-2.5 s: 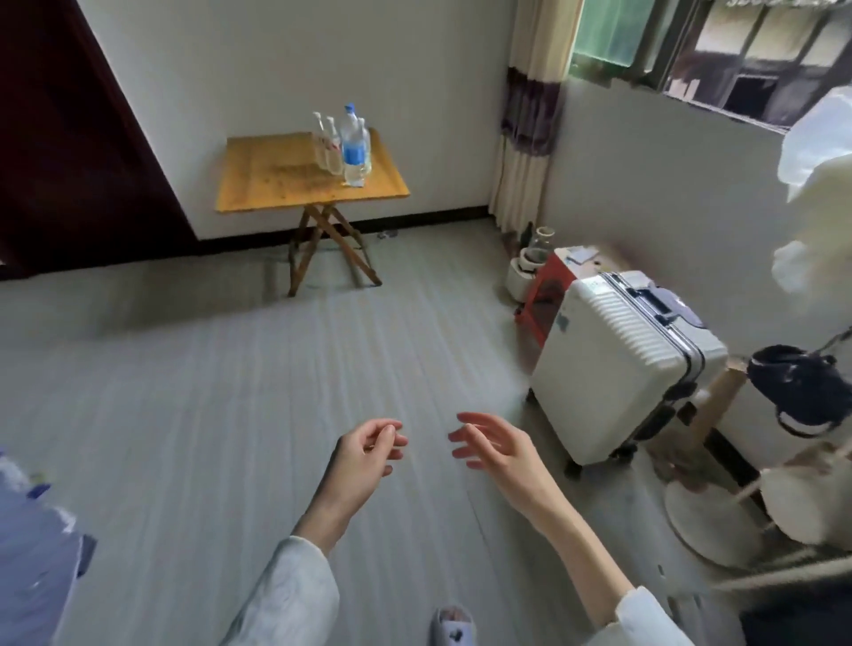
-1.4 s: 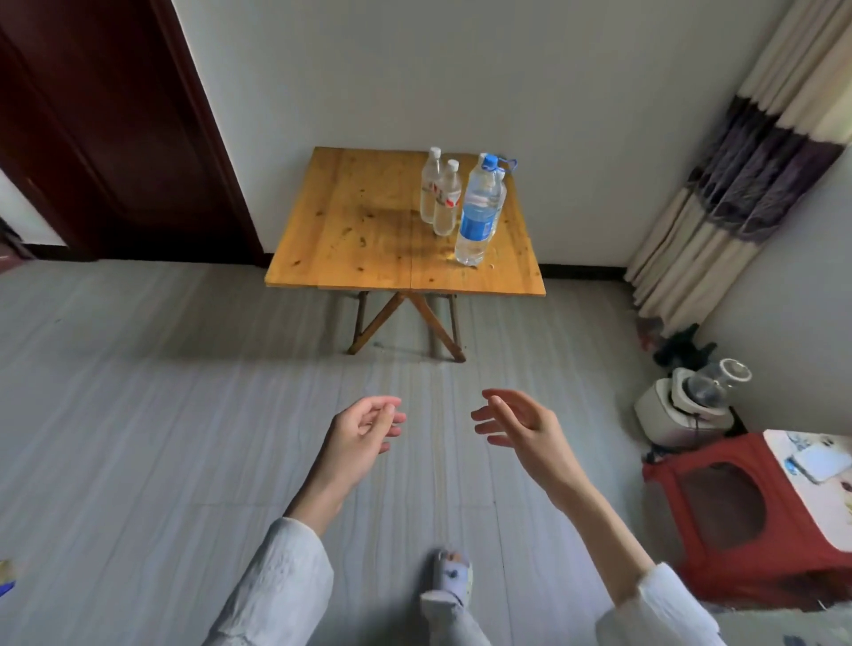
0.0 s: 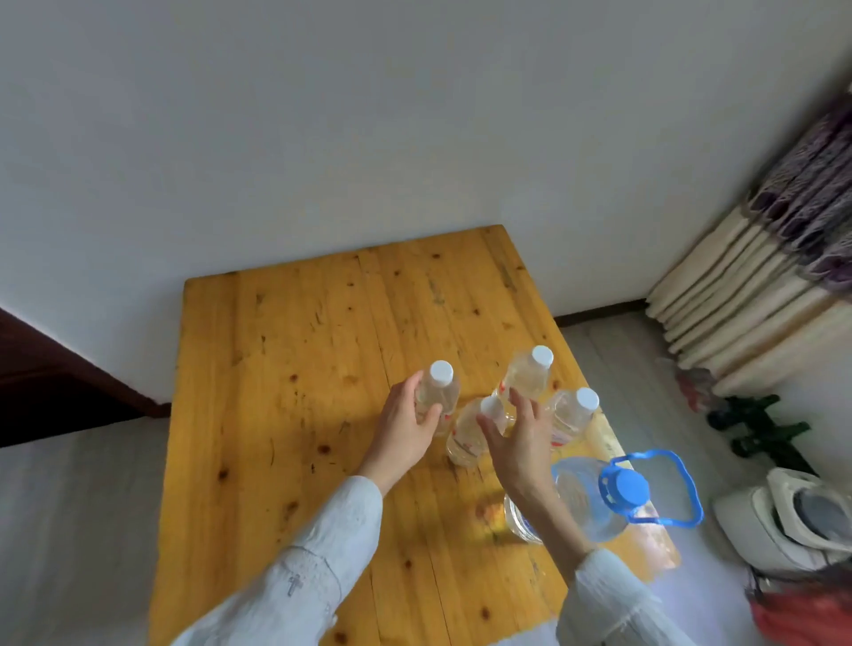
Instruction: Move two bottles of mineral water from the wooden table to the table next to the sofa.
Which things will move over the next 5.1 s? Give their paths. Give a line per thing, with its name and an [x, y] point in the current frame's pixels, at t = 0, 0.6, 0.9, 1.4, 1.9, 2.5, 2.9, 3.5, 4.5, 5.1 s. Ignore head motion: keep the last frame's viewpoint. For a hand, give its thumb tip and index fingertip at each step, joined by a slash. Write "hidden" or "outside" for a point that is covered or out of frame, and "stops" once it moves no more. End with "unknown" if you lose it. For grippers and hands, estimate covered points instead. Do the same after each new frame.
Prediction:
small white-capped water bottle: [437, 396] [435, 410] [427, 487] outside hidden hidden hidden hidden hidden hidden
small white-capped water bottle: [475, 430] [468, 436] [466, 537] outside hidden hidden hidden hidden hidden hidden
left hand: [437, 401]/[421, 368] [445, 408]/[430, 379] [433, 473]/[428, 442] outside unknown
right hand: [483, 414]/[507, 388] [461, 434]/[475, 410] [465, 537]/[487, 502] outside unknown

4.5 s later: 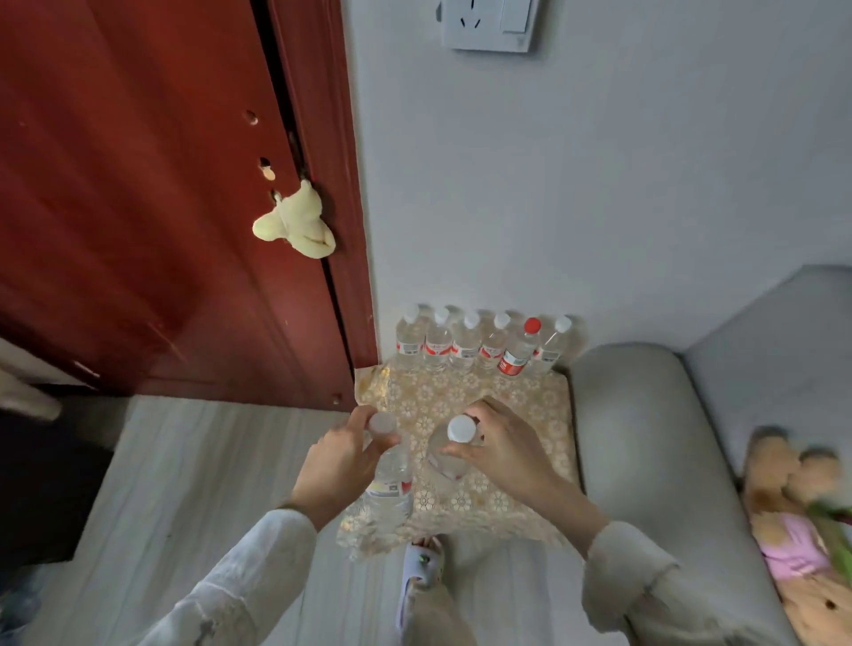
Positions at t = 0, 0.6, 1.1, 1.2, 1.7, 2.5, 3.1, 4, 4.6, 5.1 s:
small white-capped water bottle: [389, 476] [406, 380] [416, 365] stops
small white-capped water bottle: [451, 452] [446, 387] [442, 369] [442, 368] [449, 369] stops
left hand: [394, 427]/[378, 412] [411, 365]/[404, 353] [423, 348]/[411, 338] [420, 350]/[410, 337] [339, 483]/[333, 481] unknown
right hand: [439, 446]/[462, 422] [452, 365]/[447, 355] [448, 349]/[440, 335] [445, 351]/[444, 327] [395, 453]/[397, 446] unknown

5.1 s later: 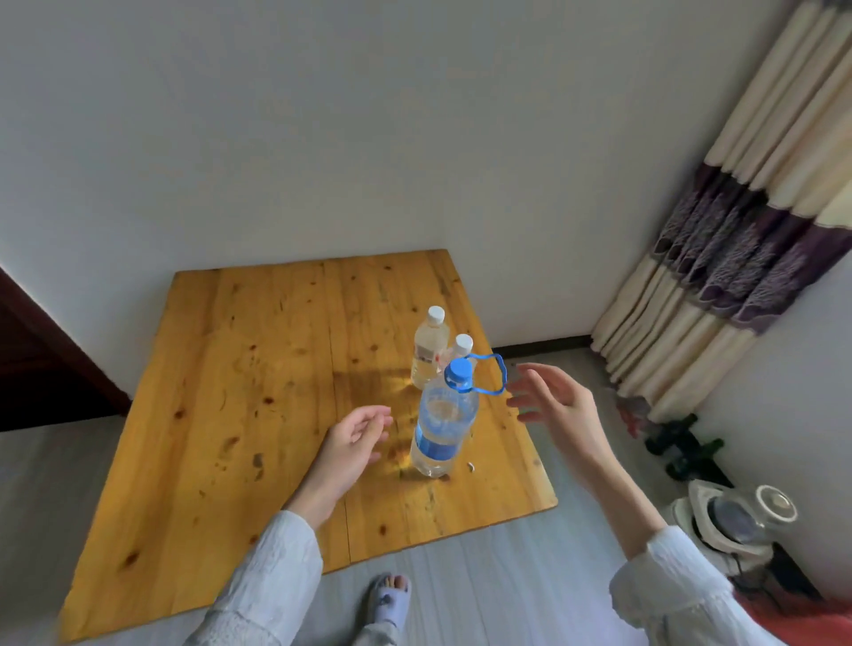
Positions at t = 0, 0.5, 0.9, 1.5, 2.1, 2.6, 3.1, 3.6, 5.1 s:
small white-capped water bottle: [429, 348] [429, 348] [432, 340] [462, 328] outside hidden hidden hidden hidden
small white-capped water bottle: [455, 357] [455, 357] [451, 350] [502, 339] outside hidden hidden hidden hidden
left hand: [380, 413]/[393, 406] [424, 330]/[417, 304] [440, 332]/[434, 315] [478, 311]/[475, 297] outside unknown
right hand: [528, 371]/[513, 370] [470, 338]/[477, 324] [452, 354]/[457, 339] [516, 331]/[524, 328] outside unknown

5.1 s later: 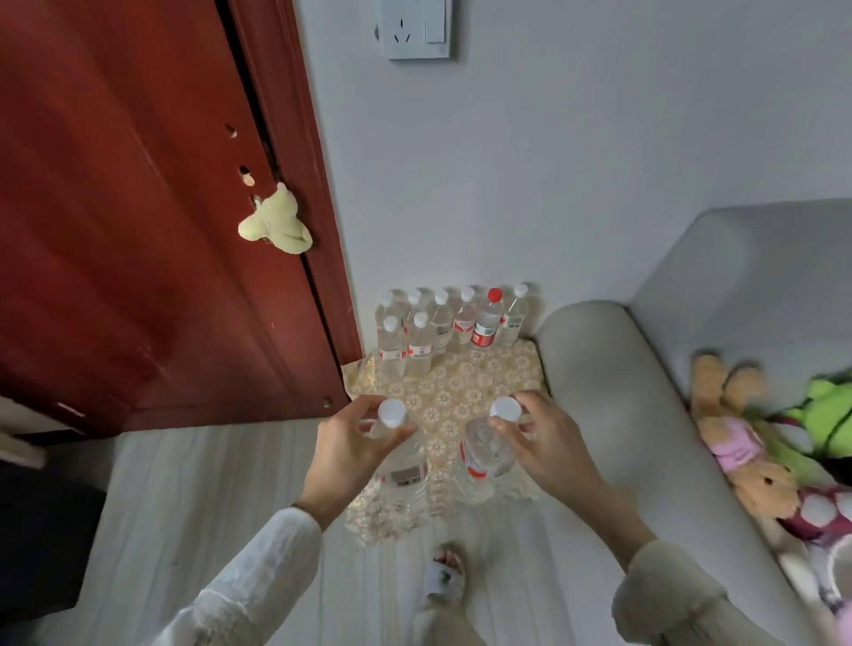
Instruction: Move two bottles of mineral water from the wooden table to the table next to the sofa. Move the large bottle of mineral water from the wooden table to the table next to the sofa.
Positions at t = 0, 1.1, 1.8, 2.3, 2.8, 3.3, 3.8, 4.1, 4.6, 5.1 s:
small white-capped water bottle: [399, 459] [455, 312] [456, 307] [445, 323] hidden hidden hidden hidden hidden hidden
small white-capped water bottle: [486, 452] [479, 315] [479, 306] [468, 319] hidden hidden hidden hidden hidden hidden
left hand: [417, 425]/[400, 405] [457, 328]/[447, 320] [456, 325]/[443, 308] [416, 420]/[407, 417] outside unknown
right hand: [491, 415]/[501, 407] [475, 323]/[485, 319] [468, 322]/[473, 314] [439, 388]/[439, 387] outside unknown

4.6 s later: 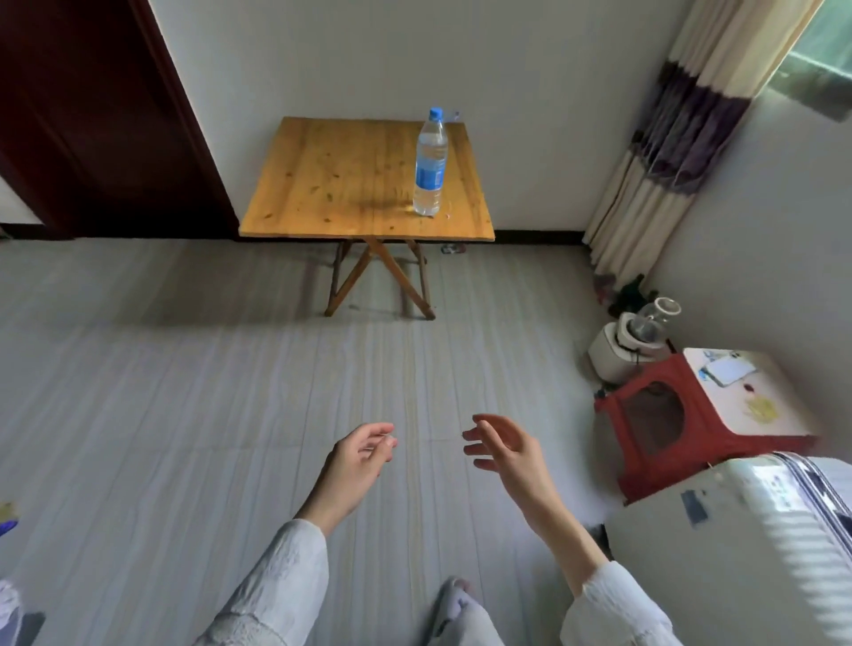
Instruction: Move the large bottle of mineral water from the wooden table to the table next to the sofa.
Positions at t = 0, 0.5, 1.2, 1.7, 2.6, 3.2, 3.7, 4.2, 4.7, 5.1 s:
large water bottle with blue cap and handle: [430, 165] [430, 165] [430, 165] [432, 163] [438, 168] [457, 154] [529, 203] [589, 440] outside hidden
left hand: [389, 439]/[396, 429] [416, 241]/[419, 239] [408, 153]/[407, 150] [428, 144]/[424, 136] [440, 143]/[434, 136] [454, 128]/[457, 113] [516, 176]/[549, 156] [571, 383]/[665, 392] unknown
right hand: [478, 424]/[468, 420] [478, 222]/[471, 222] [442, 157]/[449, 154] [439, 145]/[444, 142] [443, 145]/[450, 149] [456, 140]/[478, 139] [519, 175]/[561, 184] [570, 407]/[640, 436] unknown

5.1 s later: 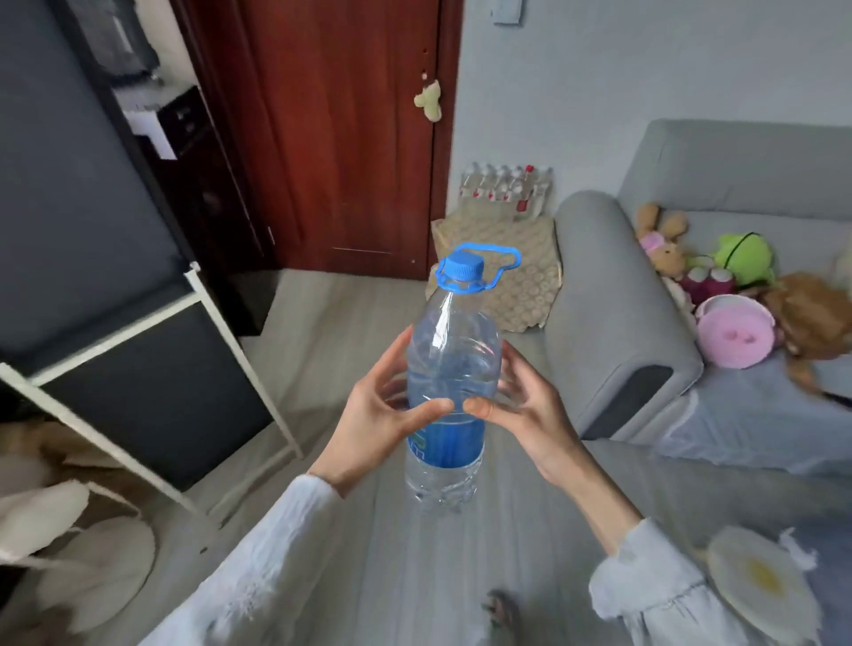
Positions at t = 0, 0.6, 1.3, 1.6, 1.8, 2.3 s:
large water bottle with blue cap and handle: [451, 382] [525, 188] [517, 136] [529, 139] [536, 147] [539, 171]
left hand: [452, 403]/[421, 324] [524, 201]/[511, 166] [516, 148]/[512, 121] [527, 154]/[522, 131] [536, 162]/[527, 145] [539, 182]/[531, 168]
right hand: [460, 405]/[473, 341] [528, 205]/[535, 176] [520, 149]/[528, 135] [531, 151]/[535, 138] [538, 158]/[542, 142] [540, 181]/[543, 170]

